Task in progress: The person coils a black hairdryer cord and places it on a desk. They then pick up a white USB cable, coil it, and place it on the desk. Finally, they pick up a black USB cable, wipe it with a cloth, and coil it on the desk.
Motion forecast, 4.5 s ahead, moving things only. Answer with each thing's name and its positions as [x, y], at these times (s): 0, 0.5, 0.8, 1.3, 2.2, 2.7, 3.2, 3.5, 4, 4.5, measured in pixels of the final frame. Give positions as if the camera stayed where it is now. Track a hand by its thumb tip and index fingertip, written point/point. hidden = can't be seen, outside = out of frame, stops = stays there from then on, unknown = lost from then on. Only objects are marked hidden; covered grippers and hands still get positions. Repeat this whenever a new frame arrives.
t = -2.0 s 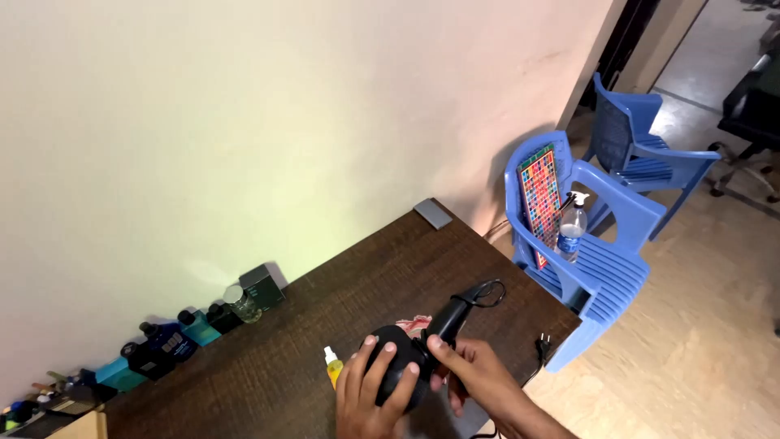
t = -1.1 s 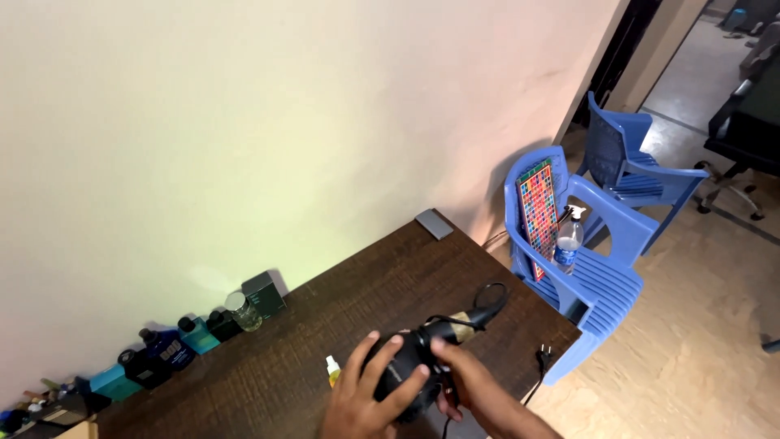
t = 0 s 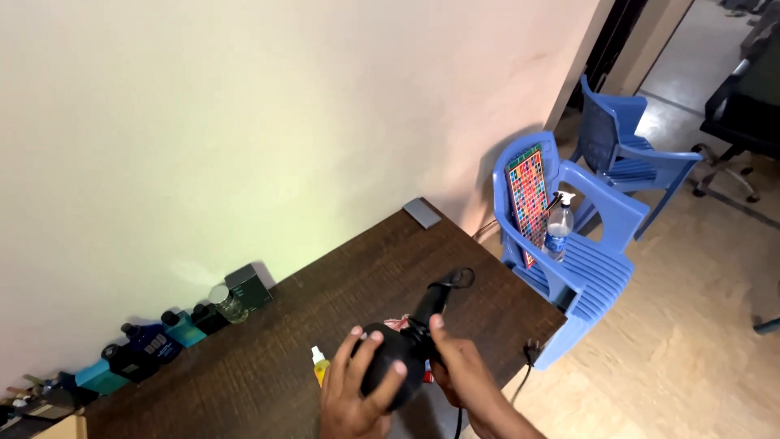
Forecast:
black hairdryer with cord: [402, 356] [406, 354] [398, 342] [415, 362] [411, 350] [401, 340] [404, 355] [395, 350] [383, 362] [388, 355]
left hand: [395, 386]/[403, 367] [350, 372]/[379, 340] [414, 376]/[375, 316] [380, 404]/[355, 319] [380, 405]/[365, 322] [407, 379]/[381, 316] [375, 390]/[371, 338] [385, 367]/[371, 328] [377, 387]/[360, 372] [320, 340]/[379, 334]
right hand: [443, 319]/[440, 376] [456, 334]/[443, 368] [450, 329]/[445, 378] [462, 323]/[463, 371] [453, 329]/[437, 351] [443, 338]/[437, 354] [443, 321]/[429, 357] [436, 337]/[423, 358] [439, 318]/[421, 366] [441, 339]/[426, 349]

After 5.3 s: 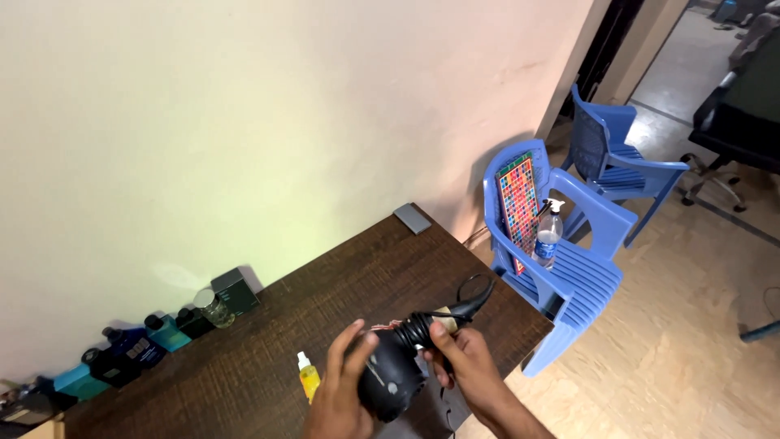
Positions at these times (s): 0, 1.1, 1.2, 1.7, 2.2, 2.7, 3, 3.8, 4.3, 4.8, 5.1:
black hairdryer with cord: [400, 363] [381, 348] [370, 354] [363, 366] [366, 367] [359, 361] [357, 369] [359, 368] [349, 362] [349, 372] [357, 373]
left hand: [370, 394]/[375, 337] [341, 380]/[346, 340] [352, 370]/[344, 343] [361, 413]/[345, 345] [355, 404]/[343, 360] [339, 367]/[339, 347] [344, 410]/[334, 367] [350, 412]/[351, 364] [355, 397]/[319, 338] outside/[314, 339] [368, 406]/[337, 353]
right hand: [437, 326]/[426, 357] [439, 328]/[409, 344] [427, 338]/[405, 362] [410, 330]/[411, 373] [414, 310]/[378, 335] [409, 334]/[395, 347] [406, 316]/[407, 374] [410, 319]/[409, 372] [404, 322]/[375, 336] [409, 325]/[413, 370] [414, 314]/[386, 338]

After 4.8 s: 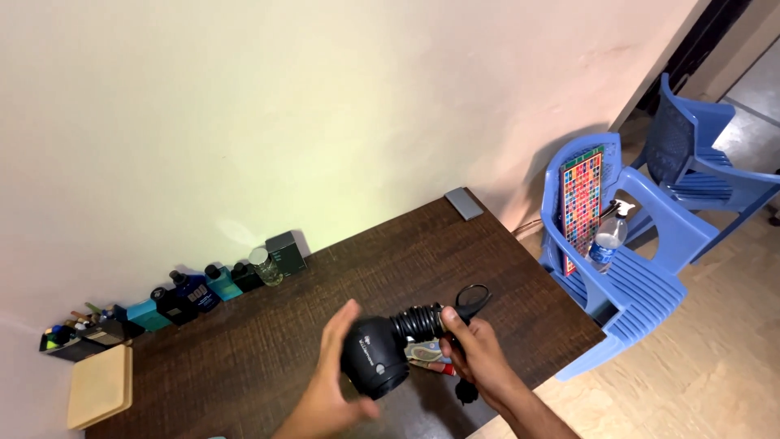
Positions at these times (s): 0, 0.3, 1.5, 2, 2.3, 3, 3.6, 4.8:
black hairdryer with cord: [388, 346] [395, 348] [372, 318] [313, 380] [259, 434] outside outside outside
left hand: [377, 413]/[357, 309] [404, 382]/[377, 326] [370, 354]/[385, 339] [312, 408]/[307, 393] outside outside outside outside
right hand: [452, 310]/[450, 355] [458, 300]/[425, 319] [426, 324]/[418, 317] outside/[342, 414] outside outside outside [209, 423]/[208, 419]

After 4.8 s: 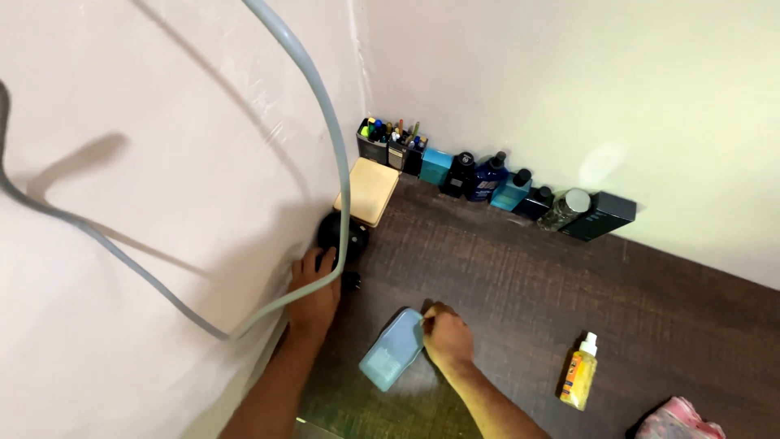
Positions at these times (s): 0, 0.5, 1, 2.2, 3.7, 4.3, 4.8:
flat blue-grey case: [394, 348] [414, 286] [408, 218] [404, 204] [404, 204] hidden hidden
small yellow spray bottle: [579, 373] [579, 373] [579, 373] [571, 346] [395, 354] hidden hidden
red and pink patterned cloth: [679, 422] [679, 422] [679, 422] [679, 422] [653, 429] outside outside
left hand: [334, 274]/[332, 249] [403, 319]/[403, 305] [394, 237]/[384, 237] [423, 306]/[423, 296] [408, 395]/[363, 377] outside outside
right hand: [429, 329]/[429, 323] [413, 337]/[412, 330] [411, 245]/[425, 235] [549, 349]/[593, 333] outside outside outside

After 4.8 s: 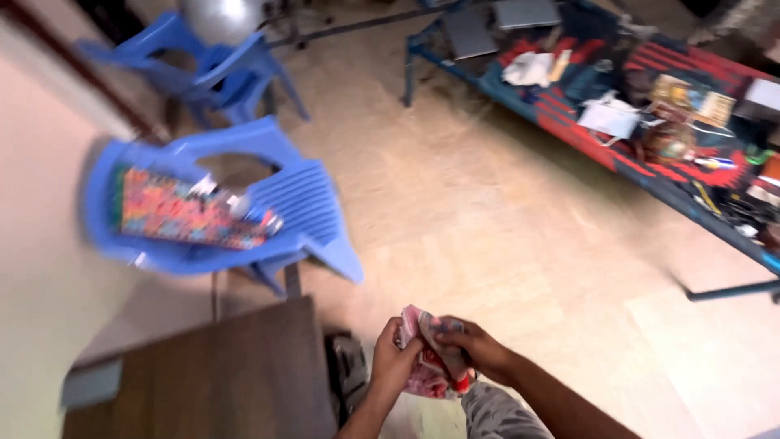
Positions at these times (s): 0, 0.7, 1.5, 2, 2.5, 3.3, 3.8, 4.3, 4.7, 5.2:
red and pink patterned cloth: [431, 356] [647, 113] [699, 57] [714, 61] [675, 101] [691, 72] [675, 23] [667, 18] [656, 12] [601, 86]
white USB cable: hidden [622, 83] [622, 83] [622, 83] [600, 137] [668, 61] [667, 5] [576, 23] [599, 55] [553, 128]
left hand: [418, 343]/[415, 325] [587, 170]/[587, 160] [635, 118]/[636, 116] [643, 127]/[643, 126] [587, 166]/[585, 170] [651, 70]/[649, 71] outside outside [556, 73]/[552, 78] [534, 210]/[518, 207]
right hand: [442, 337]/[429, 329] [629, 175]/[617, 178] [646, 145]/[641, 141] [675, 118]/[664, 125] [643, 152]/[633, 159] [658, 128]/[652, 138] [632, 55]/[626, 56] [647, 21]/[646, 19] [620, 37]/[615, 17] [545, 108]/[534, 97]

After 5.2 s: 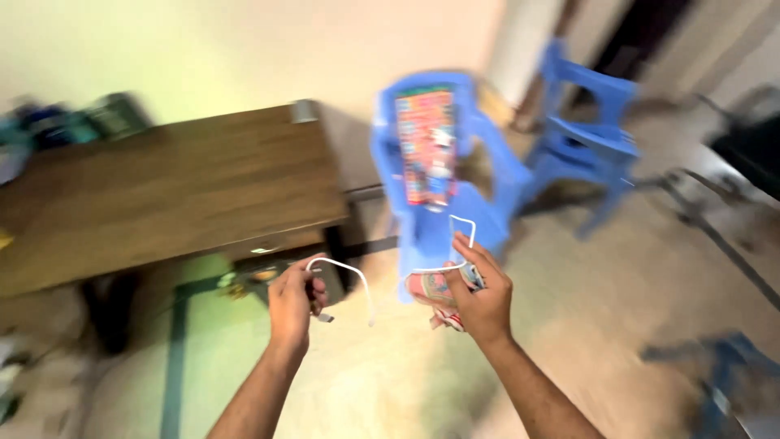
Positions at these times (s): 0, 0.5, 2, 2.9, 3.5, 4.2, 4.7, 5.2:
red and pink patterned cloth: [439, 296] [248, 199] [76, 116] [34, 89] outside [20, 68] [47, 80] [67, 74]
white USB cable: [408, 276] [177, 213] [50, 109] [7, 85] [12, 103] [10, 65] [47, 86] [60, 74]
left hand: [307, 267]/[320, 258] [101, 244]/[102, 237] [55, 102]/[58, 96] outside [3, 73]/[2, 75] outside [29, 93]/[30, 90] [32, 99]/[39, 90]
right hand: [443, 267]/[451, 244] [247, 172]/[244, 156] [70, 96]/[62, 106] [25, 84]/[31, 90] outside [0, 65]/[20, 77] [30, 75]/[46, 85] [53, 69]/[66, 79]

